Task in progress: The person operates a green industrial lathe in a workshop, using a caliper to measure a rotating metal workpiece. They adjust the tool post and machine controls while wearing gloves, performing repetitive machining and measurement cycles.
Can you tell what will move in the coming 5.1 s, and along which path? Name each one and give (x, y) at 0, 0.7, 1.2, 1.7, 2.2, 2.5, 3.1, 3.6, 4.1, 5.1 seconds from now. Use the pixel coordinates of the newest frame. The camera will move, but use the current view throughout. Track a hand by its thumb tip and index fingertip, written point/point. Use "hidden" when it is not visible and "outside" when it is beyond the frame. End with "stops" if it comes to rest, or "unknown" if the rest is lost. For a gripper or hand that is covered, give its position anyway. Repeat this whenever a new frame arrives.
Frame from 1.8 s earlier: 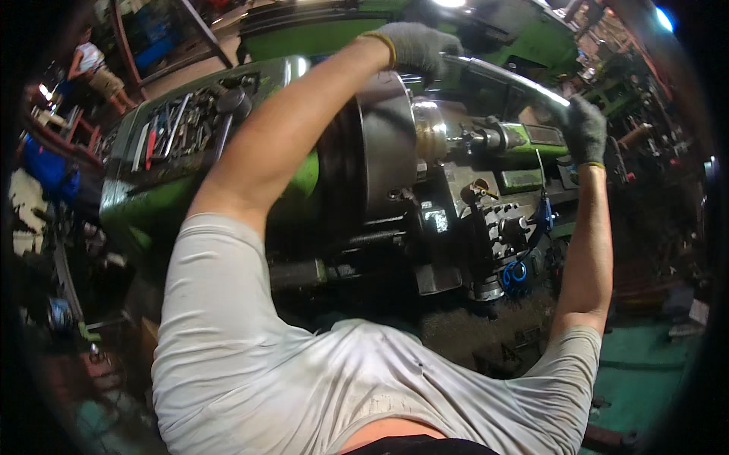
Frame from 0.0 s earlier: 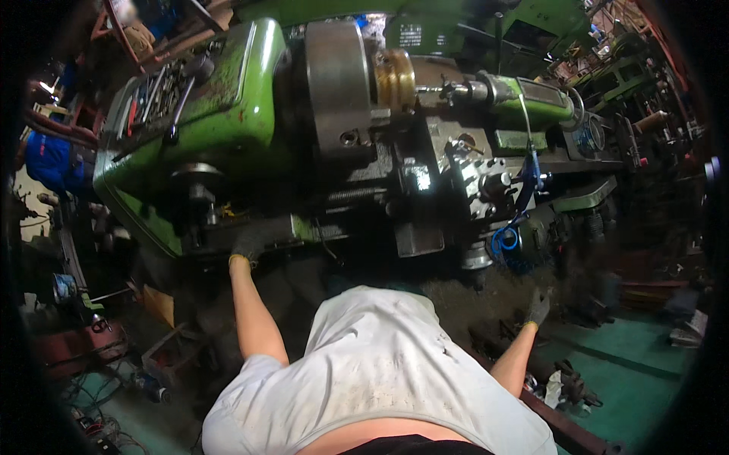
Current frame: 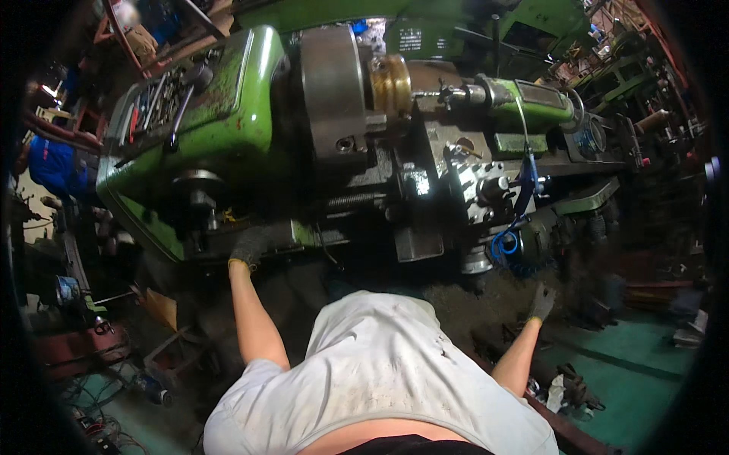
large round steel lathe chuck: (335, 97) (331, 96) (326, 97) (357, 90) (346, 71) (342, 85) (341, 135) (341, 135) (345, 110) (347, 82)
left hand: (268, 226)/(268, 224) (324, 42)/(296, 33) (307, 45)/(294, 43) (332, 101)/(272, 82) (347, 120)/(283, 96) (362, 154)/(297, 145) (184, 119)/(176, 127) (206, 102)/(186, 111) (343, 37)/(307, 20) (354, 132)/(299, 105)
right hand: (540, 275)/(546, 277) (568, 100)/(575, 104) unknown

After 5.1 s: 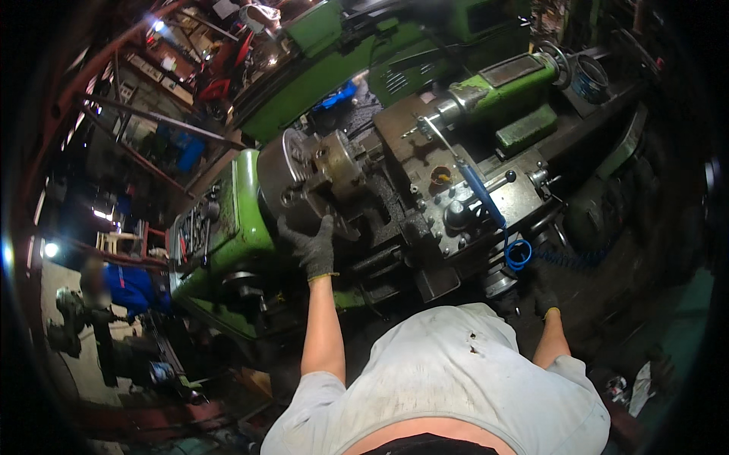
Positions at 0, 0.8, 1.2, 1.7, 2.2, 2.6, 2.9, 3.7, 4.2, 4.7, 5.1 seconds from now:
large round steel lathe chuck: (296, 182) (301, 186) (303, 197) stops
gear lever with black ball knob: (206, 233) (206, 233) (206, 233) (214, 229) (217, 225) stops
left hand: (327, 213)/(278, 210) (337, 221)/(276, 225) (264, 216)/(243, 216) (224, 224)/(223, 235) (315, 255)/(312, 255) (385, 296)/(387, 296) (365, 289)/(373, 287) (404, 282)/(399, 279) (410, 268)/(406, 262) (410, 262)/(407, 256) (418, 217)/(410, 201)
right hand: (531, 303)/(533, 294) (534, 325)/(535, 314) (544, 310)/(546, 296) (548, 303)/(548, 290) (544, 290)/(546, 282) (541, 334)/(545, 334) (544, 343)/(546, 340) (580, 251)/(582, 249) (552, 172)/(548, 163) (519, 163)/(516, 157) (486, 174)/(474, 157)

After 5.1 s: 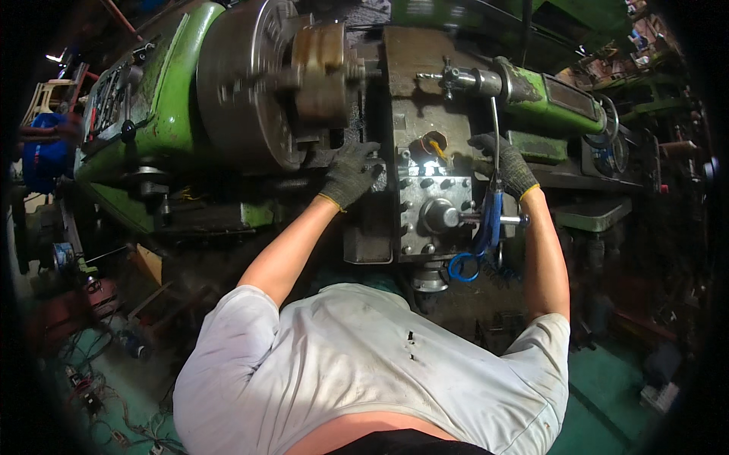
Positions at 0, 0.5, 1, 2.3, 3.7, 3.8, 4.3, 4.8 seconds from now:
small yellow-handled brush: (439, 149) (439, 146) (444, 131) (437, 146) (440, 147) (440, 147) (440, 139) (447, 104)
left hand: (378, 167)/(378, 145) (420, 156)/(422, 124) (433, 152)/(428, 136) (424, 166)/(431, 139) (423, 157)/(419, 123) (409, 161)/(407, 129) (312, 214)/(311, 202) (267, 235)/(265, 228)
right hand: (478, 166)/(476, 142) (449, 166)/(442, 141) (455, 139)/(458, 139) (465, 154)/(458, 141) (468, 144)/(466, 134) (468, 142)/(466, 133) (465, 143)/(462, 130) (469, 103)/(465, 100)

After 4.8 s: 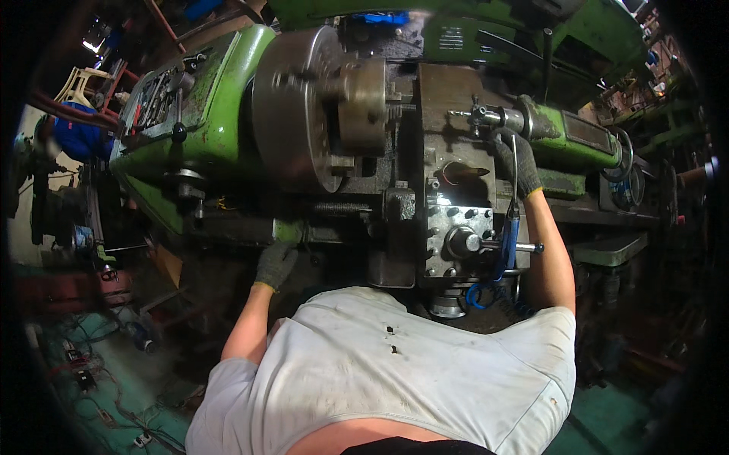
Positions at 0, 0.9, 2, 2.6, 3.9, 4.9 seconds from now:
small yellow-handled brush: (473, 140) (419, 109) (414, 111) (403, 108) (425, 118) (445, 113)
left hand: (294, 252)/(293, 245) (262, 304)/(260, 300) (265, 293)/(266, 290) (262, 309)/(266, 304) (264, 302)/(258, 293) (288, 283)/(285, 275)
right hand: (493, 139)/(490, 137) (445, 116)/(442, 111) (425, 122)/(421, 110) (419, 122)/(413, 112) (432, 131)/(429, 118) (466, 138)/(461, 122)

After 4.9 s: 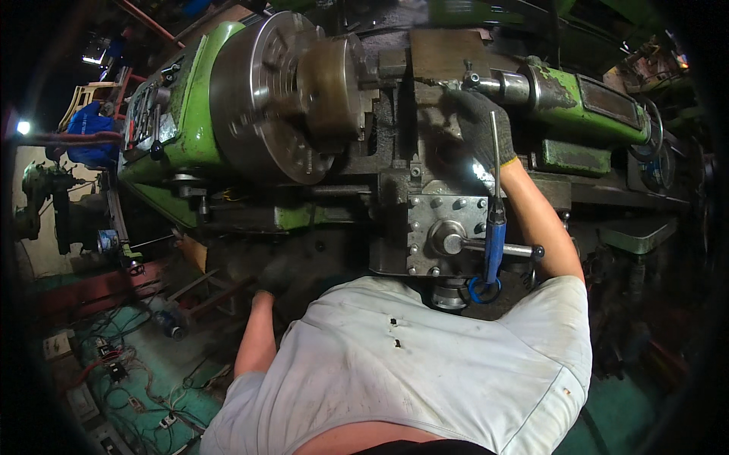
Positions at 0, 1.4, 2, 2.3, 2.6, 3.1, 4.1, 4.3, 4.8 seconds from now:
small round metal oil cup: hidden (398, 148) (398, 148) (398, 148) (402, 154) (407, 163) (406, 147) (405, 142) (410, 142)
small yellow-handled brush: (435, 84) (437, 95) (452, 96) (453, 114) (454, 128) (455, 151) (464, 137) stops
left hand: (296, 267)/(294, 258) (332, 244)/(331, 233) (341, 238)/(341, 225) (364, 218)/(364, 205) (394, 192)/(396, 173) (442, 166)/(445, 127) (457, 152)/(451, 122) (458, 152)/(450, 120) (458, 157)/(457, 125)
right hand: (463, 111)/(455, 93) (431, 127)/(433, 95) (467, 133)/(459, 127) (468, 153)/(459, 146) (448, 151)/(454, 149) (477, 166)/(470, 147) (481, 164)/(477, 157) (482, 162)/(475, 155) (495, 152)/(486, 139)

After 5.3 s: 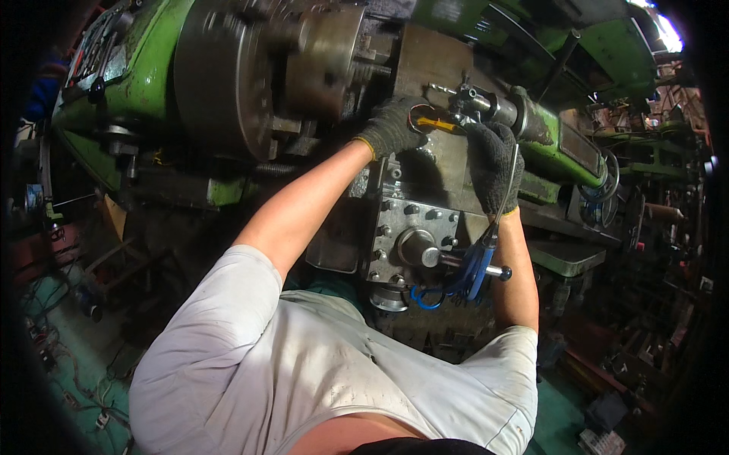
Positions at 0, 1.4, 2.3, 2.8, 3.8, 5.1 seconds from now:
small round metal oil cup: (423, 119) (432, 93) (433, 93) (429, 94) (432, 90) (464, 95)
small yellow-handled brush: (437, 124) (446, 102) (446, 104) (443, 105) (447, 100) (447, 94)
left hand: (426, 136)/(430, 110) (438, 116)/(440, 97) (436, 124)/(429, 95) (430, 122)/(432, 95) (430, 114)/(434, 85) (434, 107)/(438, 93)
right hand: (475, 140)/(474, 128) (482, 105)/(480, 91) (478, 116)/(476, 103) (470, 116)/(463, 95) (483, 105)/(481, 94) (473, 102)/(471, 92)

